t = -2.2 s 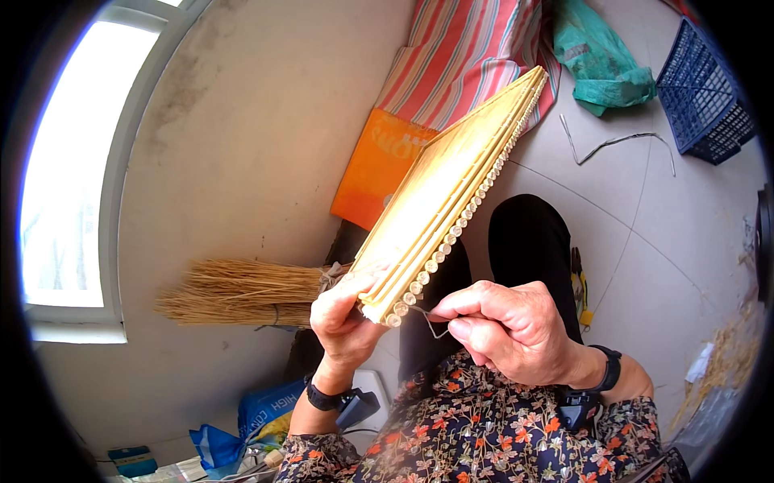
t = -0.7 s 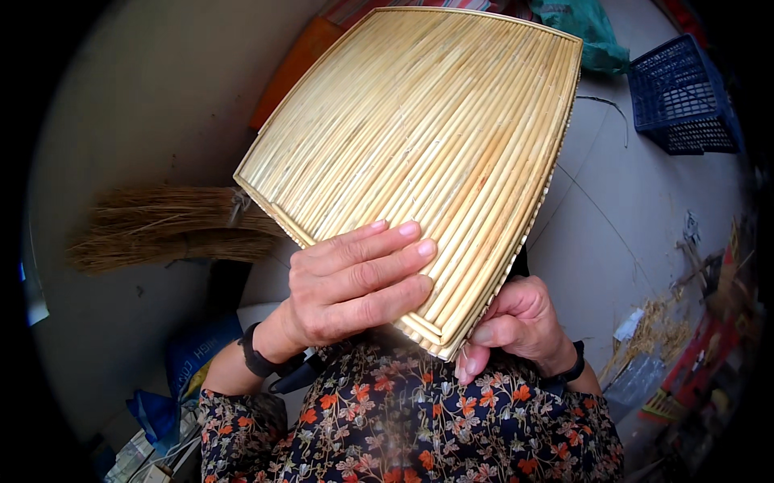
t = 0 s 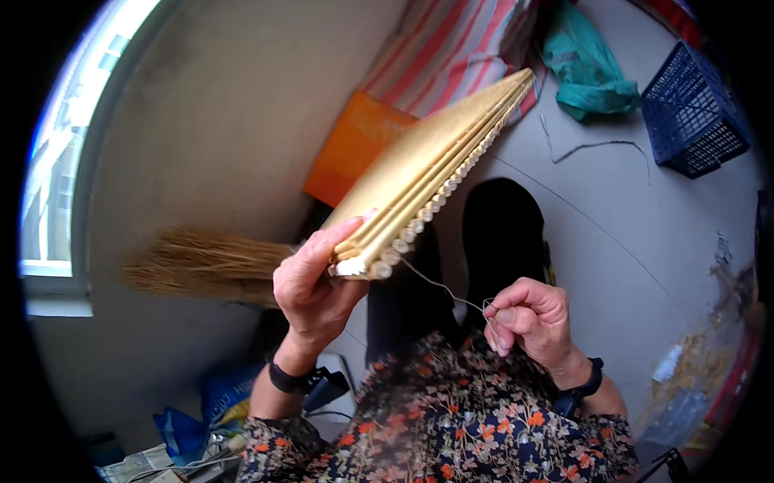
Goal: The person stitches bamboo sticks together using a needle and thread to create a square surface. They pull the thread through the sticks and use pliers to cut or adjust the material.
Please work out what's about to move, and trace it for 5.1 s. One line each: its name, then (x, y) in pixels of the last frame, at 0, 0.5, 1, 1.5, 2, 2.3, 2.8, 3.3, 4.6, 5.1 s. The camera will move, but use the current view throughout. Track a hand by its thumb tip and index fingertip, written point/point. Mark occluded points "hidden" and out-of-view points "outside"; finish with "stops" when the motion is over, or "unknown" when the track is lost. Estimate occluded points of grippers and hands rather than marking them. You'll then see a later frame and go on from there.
square bamboo stick panel: (429, 175) (383, 138) (382, 138) (398, 149) (410, 180) (408, 186) (426, 219) (433, 225) (424, 223) (413, 222)
needle with white thread: (474, 307) (341, 237) (334, 233) (363, 240) (454, 287) (460, 312) (470, 345) (477, 371) hidden hidden
left hand: (366, 258)/(352, 220) (321, 242)/(295, 203) (326, 242)/(302, 202) (342, 248)/(321, 209) (403, 281)/(397, 240) (414, 292)/(411, 256) (443, 322)/(451, 312) (451, 331)/(462, 319) (452, 340)/(465, 327) (445, 339)/(462, 327)
right hand: (501, 311)/(487, 314) (373, 256)/(361, 250) (363, 243)/(348, 244) (391, 256)/(381, 242) (468, 284)/(450, 277) (467, 302)/(456, 304) (497, 359)/(472, 348) (505, 351)/(475, 306) (470, 363)/(483, 354) (494, 342)/(491, 317)

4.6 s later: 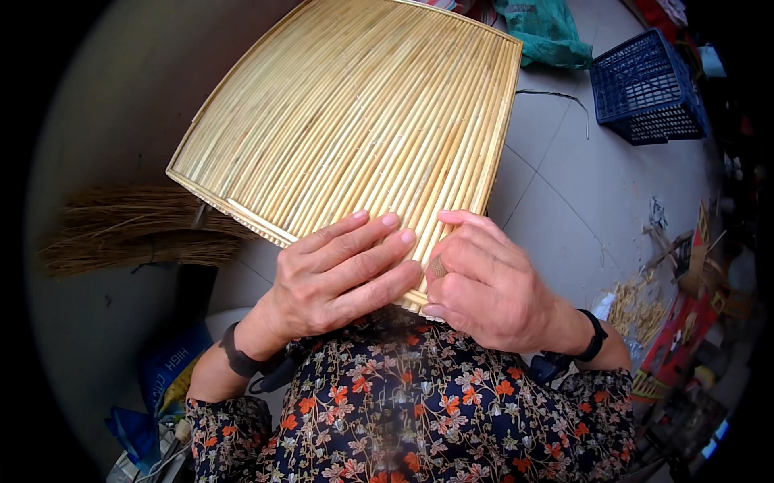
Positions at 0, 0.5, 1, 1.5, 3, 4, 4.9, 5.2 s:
square bamboo stick panel: (363, 139) (350, 138) (345, 135) (355, 134) (333, 89) (326, 95) (335, 93) (329, 83)
yellow and green pliers: hidden hidden hidden hidden (529, 220) (497, 300) (493, 300) (478, 319)
needle with white thread: hidden hidden hidden hidden (471, 271) (484, 228) (485, 232) (462, 245)
left hand: (399, 281)/(415, 265) (390, 281)/(410, 265) (389, 275)/(404, 260) (387, 278)/(401, 262) (414, 238)/(432, 213) (438, 222)/(454, 198) (442, 226)/(459, 203) (439, 216)/(456, 195)
right hand: (427, 309)/(444, 296) (469, 281)/(462, 249) (414, 307)/(440, 303) (521, 194)/(513, 169) (521, 230)/(520, 210) (486, 328)/(475, 292) (478, 321)/(476, 308) (472, 358)/(473, 301)

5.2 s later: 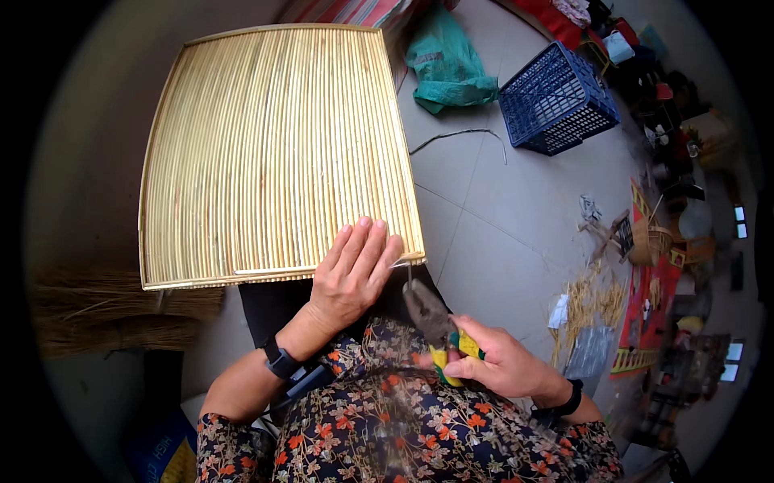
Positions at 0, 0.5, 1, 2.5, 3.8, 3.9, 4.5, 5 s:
square bamboo stick panel: (278, 152) (290, 161) (299, 167) (294, 181) (300, 197) (299, 197) (310, 206) (306, 220)
yellow and green pliers: (440, 332) (465, 264) (419, 291) hidden hidden hidden hidden hidden
needle with white thread: (410, 274) (416, 266) (416, 277) (464, 281) (426, 197) (423, 196) (416, 253) (459, 355)
left hand: (385, 257)/(396, 235) (383, 260)/(394, 236) (379, 272)/(391, 245) (364, 297)/(377, 275) (353, 309)/(370, 292) (354, 310)/(371, 292) (363, 322)/(373, 304) (360, 331)/(373, 314)
right hand: (446, 365)/(432, 320) (458, 271)/(456, 266) (415, 303)/(421, 296) (488, 277)/(484, 273) (440, 91)/(431, 95) (438, 97)/(431, 98) (442, 253)/(443, 256) (575, 339)/(556, 362)

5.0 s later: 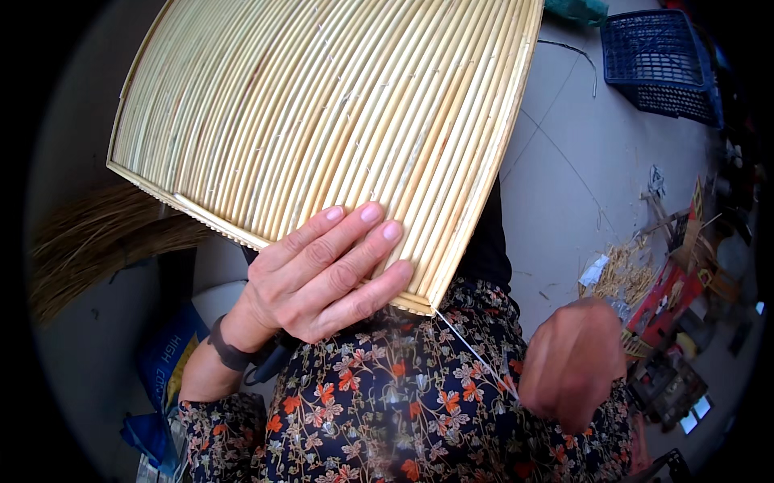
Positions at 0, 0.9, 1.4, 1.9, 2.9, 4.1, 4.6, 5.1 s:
square bamboo stick panel: (333, 115) (333, 111) (330, 112) (329, 112) hidden (326, 104) (323, 89) (327, 63)
needle with white thread: (486, 365) (447, 297) (443, 295) (443, 294) (448, 292) (408, 306) (421, 302) (440, 259)
right hand: (605, 424)/(575, 429) (481, 291)/(492, 286) (480, 286)/(482, 281) (482, 282)/(480, 280) (484, 282)/(486, 277) (455, 303)/(451, 293) (462, 315)/(462, 305) (377, 357)/(390, 349)

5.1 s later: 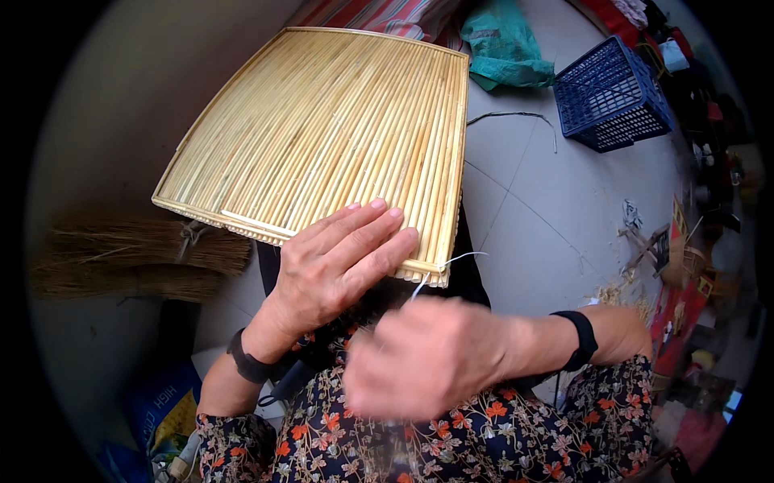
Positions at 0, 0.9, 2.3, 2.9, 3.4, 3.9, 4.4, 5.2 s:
square bamboo stick panel: (333, 142) (349, 144) (331, 138) (329, 137) (328, 136) (328, 137) (321, 137) (313, 141)
needle with white thread: (423, 280) (446, 243) (448, 263) (449, 282) (457, 358) (463, 344) (489, 311) (476, 290)
left hand: (389, 256)/(410, 232) (384, 258)/(401, 238) (388, 252)/(407, 231) (390, 251)/(410, 228) (388, 251)/(411, 225) (397, 253)/(417, 226) (404, 250)/(422, 222) (405, 248)/(424, 218)
right hand: (378, 374)/(389, 363) (451, 284)/(447, 278) (466, 269)/(462, 234) (476, 297)/(468, 292) (452, 361)/(468, 352) (531, 395)/(529, 379) (501, 320)/(519, 320) (494, 294)/(488, 275)

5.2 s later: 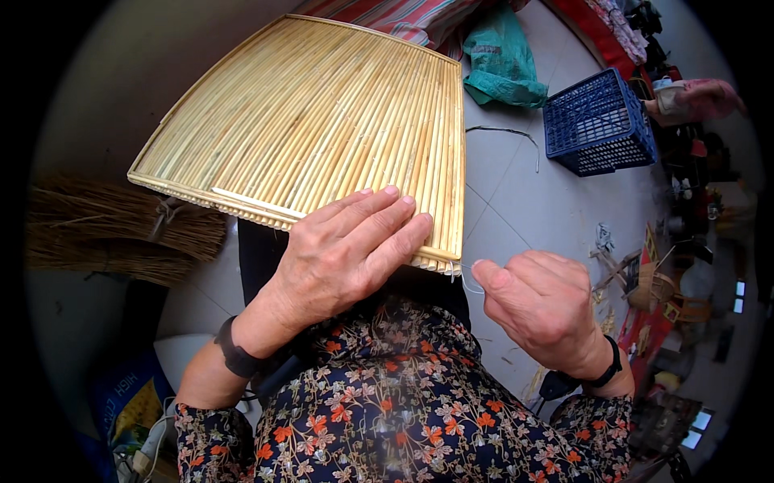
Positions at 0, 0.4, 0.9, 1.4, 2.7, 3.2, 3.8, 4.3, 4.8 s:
square bamboo stick panel: (324, 126) (322, 125) (317, 126) (313, 129) (322, 132) (347, 128) (362, 137) (367, 137) (374, 140)
needle with white thread: (473, 287) (471, 287) (460, 274) (452, 271) (467, 270) (426, 193) (400, 184) (426, 190) (393, 168)
left hand: (403, 243)/(426, 215) (402, 243)/(425, 215) (400, 244)/(419, 219) (401, 246)/(420, 218) (390, 234)/(412, 211) (393, 227)/(418, 203) (385, 235)/(420, 206) (389, 234)/(440, 199) (384, 223)/(434, 188)
right hand: (488, 293)/(486, 273) (488, 292)/(485, 275) (485, 280)/(495, 273) (469, 262)/(469, 256) (478, 253)/(467, 210) (450, 260)/(446, 232) (388, 265)/(392, 252) (431, 255)/(434, 213) (424, 252)/(415, 246)

